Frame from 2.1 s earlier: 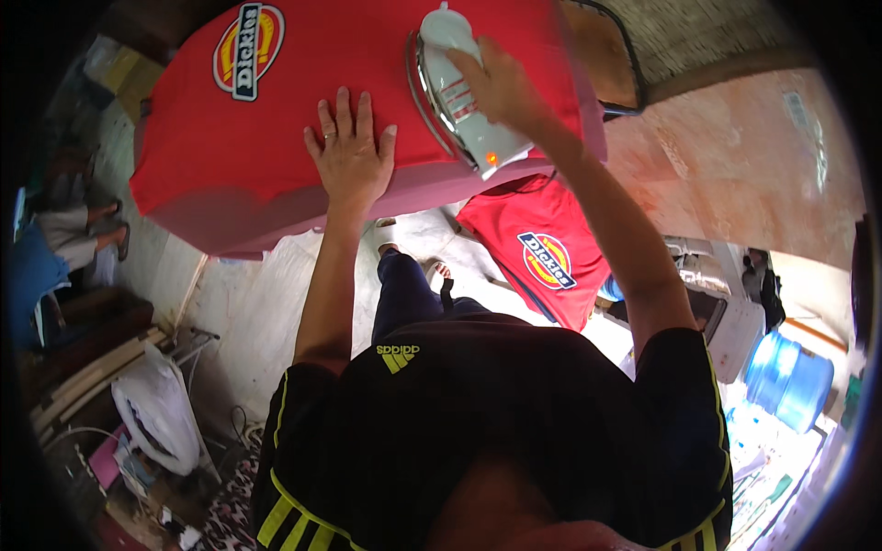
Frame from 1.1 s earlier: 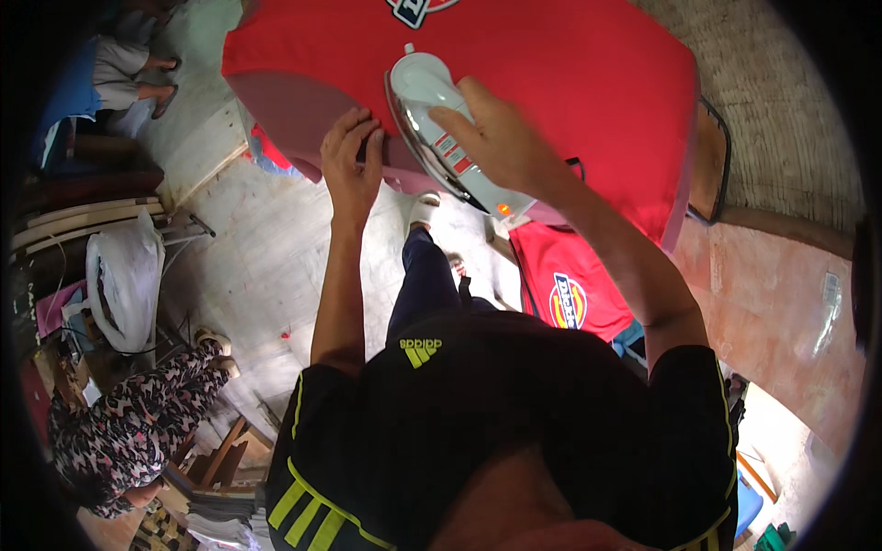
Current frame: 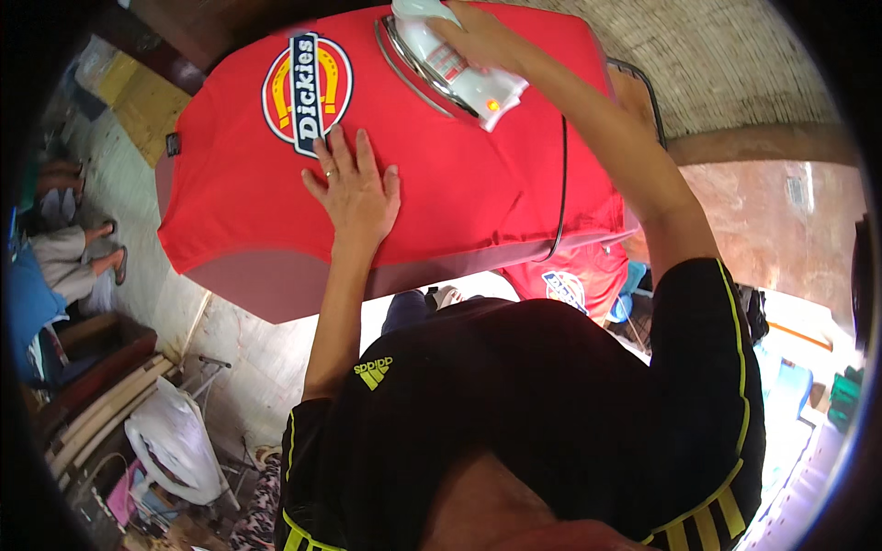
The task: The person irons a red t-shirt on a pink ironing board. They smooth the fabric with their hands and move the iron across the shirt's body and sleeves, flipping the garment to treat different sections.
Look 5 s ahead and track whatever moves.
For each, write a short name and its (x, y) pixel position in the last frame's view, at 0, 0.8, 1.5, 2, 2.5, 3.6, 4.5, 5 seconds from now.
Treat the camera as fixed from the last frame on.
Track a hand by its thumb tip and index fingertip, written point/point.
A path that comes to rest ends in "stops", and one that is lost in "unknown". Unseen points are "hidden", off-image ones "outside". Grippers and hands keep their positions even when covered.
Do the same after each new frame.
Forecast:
white electric iron: (448, 62) (595, 97) (577, 192) (614, 234) (661, 156) (663, 137) stops
red sleeveless Dickies shirt: (400, 145) (449, 146) (441, 158) (449, 154) (477, 140) (473, 158) (420, 146) (445, 144)
left hand: (395, 168)/(360, 130) (499, 212)/(485, 149) (458, 161)/(440, 126) (445, 156)/(429, 122) (444, 166)/(429, 132) (448, 165)/(430, 130) unknown
right hand: (428, 24)/(446, 32) (603, 74)/(615, 65) (587, 176)/(587, 150) (626, 230)/(620, 207) (670, 127)/(670, 140) (613, 168)/(617, 165) (594, 197)/(579, 176) (598, 202)/(582, 182)

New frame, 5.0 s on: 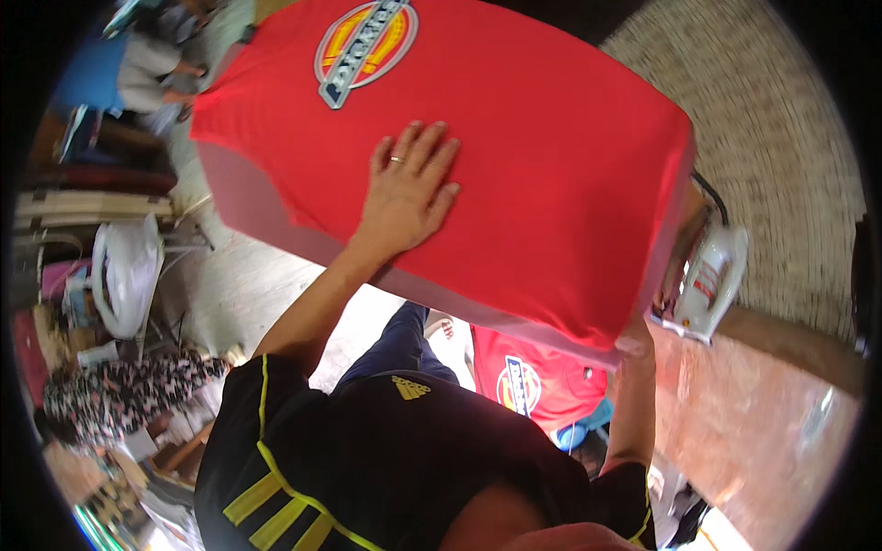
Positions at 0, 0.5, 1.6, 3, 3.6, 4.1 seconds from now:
red sleeveless Dickies shirt: (462, 158) (481, 178) (434, 121) (402, 172) (406, 157) (397, 145)
left hand: (451, 185)/(453, 141) (447, 175)/(452, 134) (256, 148)/(259, 132) (236, 159)/(227, 147) (259, 41)/(258, 45) (241, 62)/(230, 72)
right hand: (593, 311)/(592, 282) (605, 337)/(633, 316) (599, 351)/(607, 332) (588, 348)/(599, 330) (574, 223)/(589, 192) (461, 40)/(468, 27)

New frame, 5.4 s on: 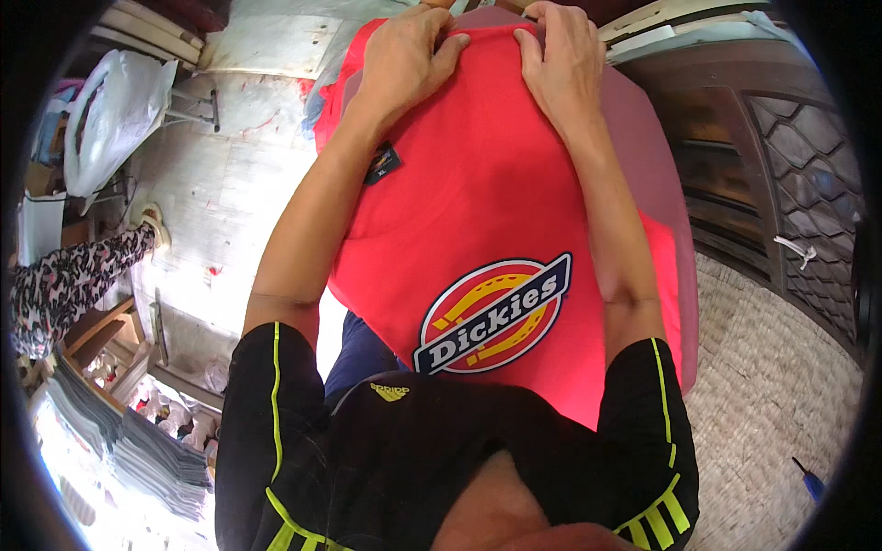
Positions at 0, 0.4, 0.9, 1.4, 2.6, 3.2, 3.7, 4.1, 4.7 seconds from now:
white electric iron: (627, 462) (627, 462) (627, 462) (627, 462) (622, 461) (585, 478) (638, 453) (644, 443) (650, 423)
red sleeveless Dickies shirt: (496, 255) (491, 272) (531, 313) (545, 329) (563, 375) (547, 349) (557, 357) (564, 358) (553, 350)
left hand: (466, 36)/(447, 30) (363, 142)/(343, 122) (311, 141)/(292, 132) (625, 270)/(650, 248) (643, 390)/(669, 378) (651, 383)/(669, 374) (667, 363)/(682, 364) (671, 361)/(679, 358) (669, 329)/(672, 311)
right hand: (523, 33)/(530, 17) (497, 55)/(484, 32) (485, 63)/(478, 34) (630, 349)/(650, 345) (643, 448)/(637, 449) (594, 471)/(600, 472) (657, 438)/(668, 441) (661, 431)/(665, 429) (679, 401)/(677, 405)

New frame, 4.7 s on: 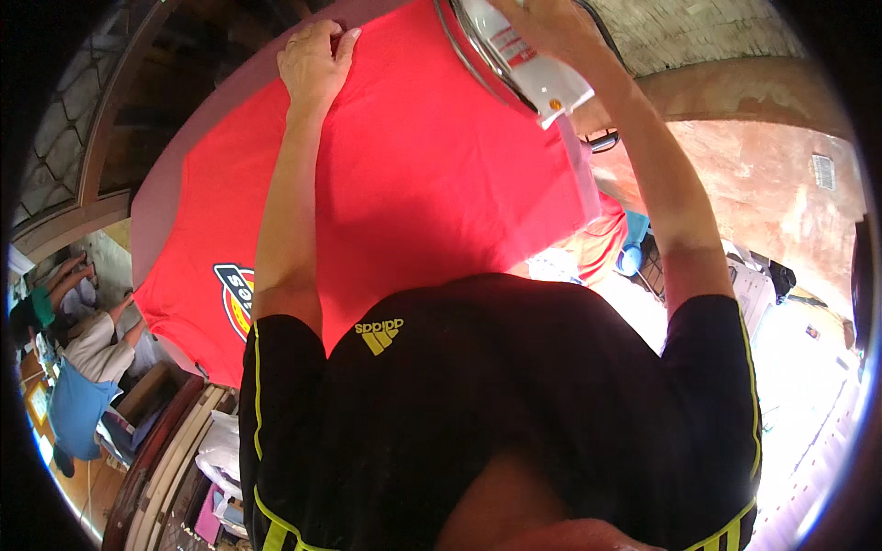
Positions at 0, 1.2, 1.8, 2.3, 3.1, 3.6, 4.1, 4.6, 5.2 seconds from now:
white electric iron: (513, 50) (440, 80) (412, 187) (304, 126) (186, 178) (166, 207) (180, 229) (148, 304) (123, 355)
red sleeveless Dickies shirt: (372, 200) (368, 194) (340, 204) (333, 212) (314, 219) (307, 225) (332, 222) (317, 214) (282, 226)
left hand: (365, 31)/(342, 30) (368, 25)/(350, 23) (233, 109)/(219, 121) (234, 117)/(222, 117) (205, 140)/(203, 134) (186, 172)/(177, 166) (137, 279)/(140, 282) (138, 278)/(144, 282) (138, 273)/(141, 271)
right hand: outside (435, 33)/(461, 21) (395, 98)/(424, 70) (307, 51)/(348, 23) (250, 105)/(257, 72) (215, 122)/(231, 87) (233, 147)/(228, 118) (194, 194)/(178, 174) (141, 253)/(131, 231)

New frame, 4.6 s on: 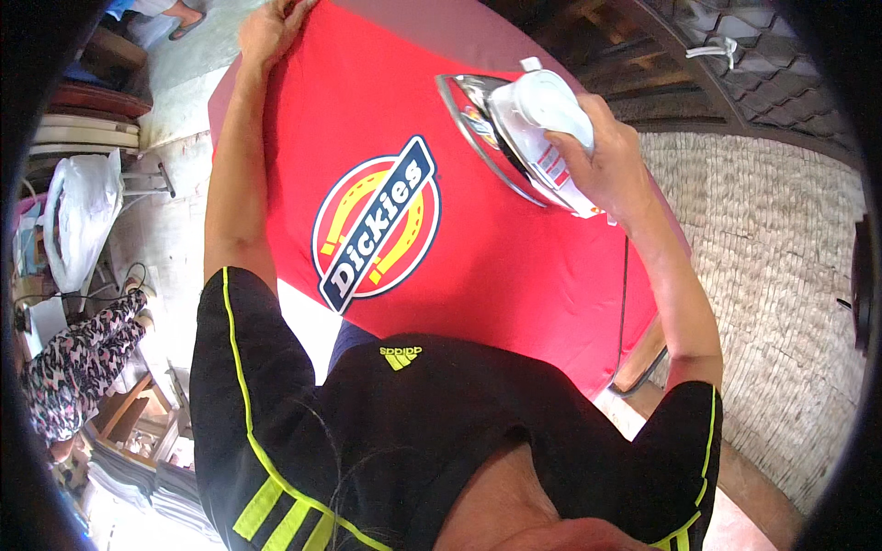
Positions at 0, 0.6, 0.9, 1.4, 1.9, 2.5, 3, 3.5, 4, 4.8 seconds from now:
white electric iron: (531, 142) (427, 44) (393, 23) (368, 20) (336, 21) (485, 82) (682, 242) (547, 197) (560, 165) (550, 260)
red sleeveless Dickies shirt: (455, 214) (445, 190) (430, 183) (419, 179) (410, 182) (459, 213) (451, 219) (446, 221) (448, 220) (453, 246)
left hand: outside/(298, 6) outside (290, 21)/(284, 16) (279, 28)/(274, 28) (267, 29)/(261, 29) (329, 5)/(307, 8) (314, 7)/(294, 14) (322, 4)/(300, 9) (326, 4)/outside (473, 232)/(483, 224)
right hand: (542, 129)/(560, 104) (410, 17)/outside outside outside outside (488, 74)/(505, 47) (700, 211)/(699, 209) (576, 154)/(583, 164) (592, 110)/(603, 121) (594, 220)/(602, 220)

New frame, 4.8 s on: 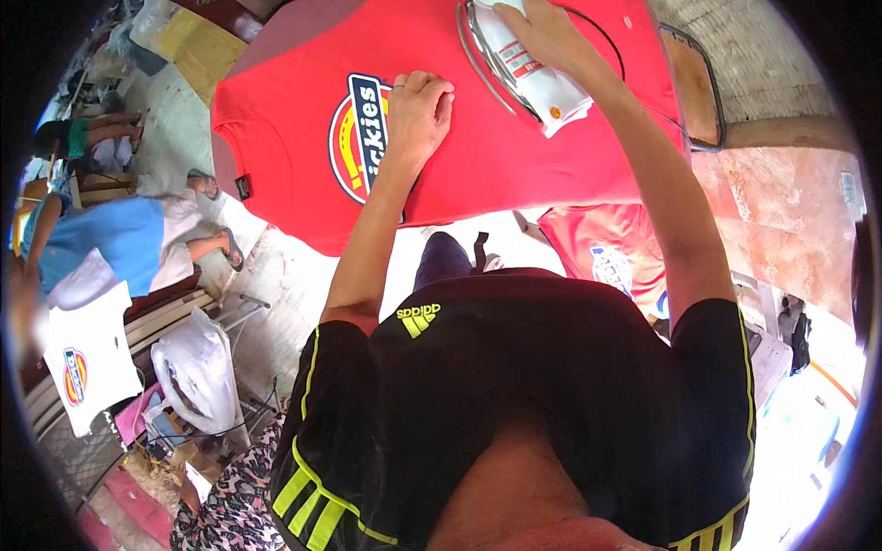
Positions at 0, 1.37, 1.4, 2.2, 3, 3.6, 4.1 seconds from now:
white electric iron: (520, 63) (499, 148) (508, 152) (589, 213) (600, 37) (670, 91) (659, 34)
red sleeveless Dickies shirt: (448, 117) (449, 113) (448, 108) (489, 110) (476, 104) (516, 100) (519, 97)
left hand: (450, 96)/(449, 84) (404, 155)/(360, 128) (409, 153)/(368, 123) (559, 34)/(561, 9) outside (603, 36)/(603, 10) (578, 21)/outside
right hand: (502, 7)/(519, 7) (484, 115)/(506, 103) (500, 122)/(520, 110) (605, 205)/(620, 204) outside/(623, 6) (683, 61)/(695, 69) outside

